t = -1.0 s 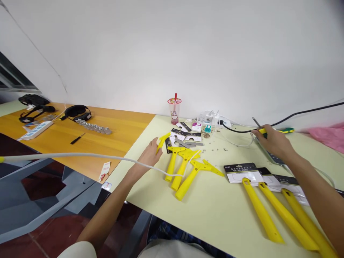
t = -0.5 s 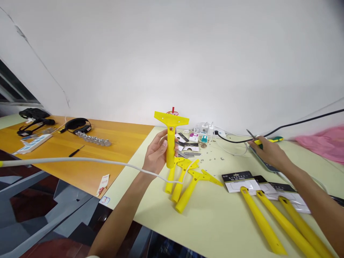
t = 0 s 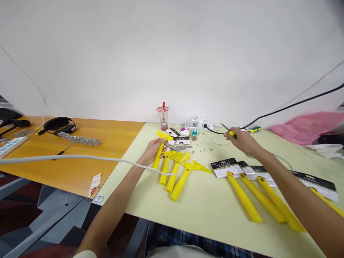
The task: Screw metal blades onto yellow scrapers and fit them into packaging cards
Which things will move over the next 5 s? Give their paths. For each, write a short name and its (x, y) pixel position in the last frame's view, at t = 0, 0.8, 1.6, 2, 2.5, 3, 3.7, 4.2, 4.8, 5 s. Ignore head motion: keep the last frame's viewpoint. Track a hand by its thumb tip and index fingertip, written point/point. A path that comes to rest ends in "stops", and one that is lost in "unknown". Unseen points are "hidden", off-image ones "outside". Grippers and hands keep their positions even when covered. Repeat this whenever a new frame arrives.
yellow scraper: (160, 148) (158, 153) (159, 152) (159, 152) (160, 152) (169, 132) (192, 113) (201, 130) (204, 143) (205, 147)
yellow and green screwdriver: (232, 133) (173, 136) (179, 144) (182, 147) (187, 134) (203, 113) (248, 132) (248, 132) (247, 133) (249, 130)
metal scraper blade: hidden hidden hidden hidden (181, 134) (188, 113) (213, 104) (218, 124) (219, 135) (218, 139)
small yellow clamp plate: hidden hidden hidden hidden (181, 141) (182, 121) (206, 110) (225, 131) (228, 140) (225, 142)
left hand: (167, 137)/(165, 142) (164, 141)/(162, 145) (164, 140)/(163, 145) (165, 140)/(163, 145) (165, 140)/(162, 145) (178, 120)/(174, 127) (216, 101)/(201, 113) (224, 116)/(212, 123) (220, 130)/(219, 133) (221, 134)/(219, 136)
right hand: (225, 134)/(228, 135) (175, 147)/(177, 142) (182, 158)/(182, 150) (186, 161)/(186, 151) (185, 141)/(188, 138) (183, 121)/(198, 119) (232, 133)/(246, 138) unknown

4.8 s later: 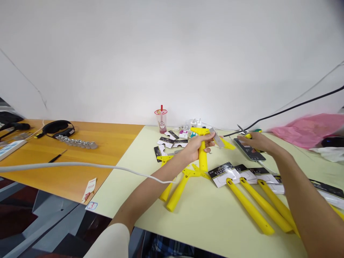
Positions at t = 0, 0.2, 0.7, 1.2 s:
yellow scraper: (202, 147) (203, 151) (205, 153) (205, 153)
yellow and green screwdriver: (247, 135) (249, 133) (242, 134) (234, 135)
metal scraper blade: (217, 138) (216, 142) (219, 147) (219, 144)
small yellow clamp plate: (226, 143) (224, 146) (223, 153) (221, 148)
left hand: (218, 133)/(217, 136) (219, 138)/(217, 139) (219, 143)/(218, 140) (220, 140)/(218, 137)
right hand: (234, 138)/(245, 144) (232, 138)/(238, 139) unknown

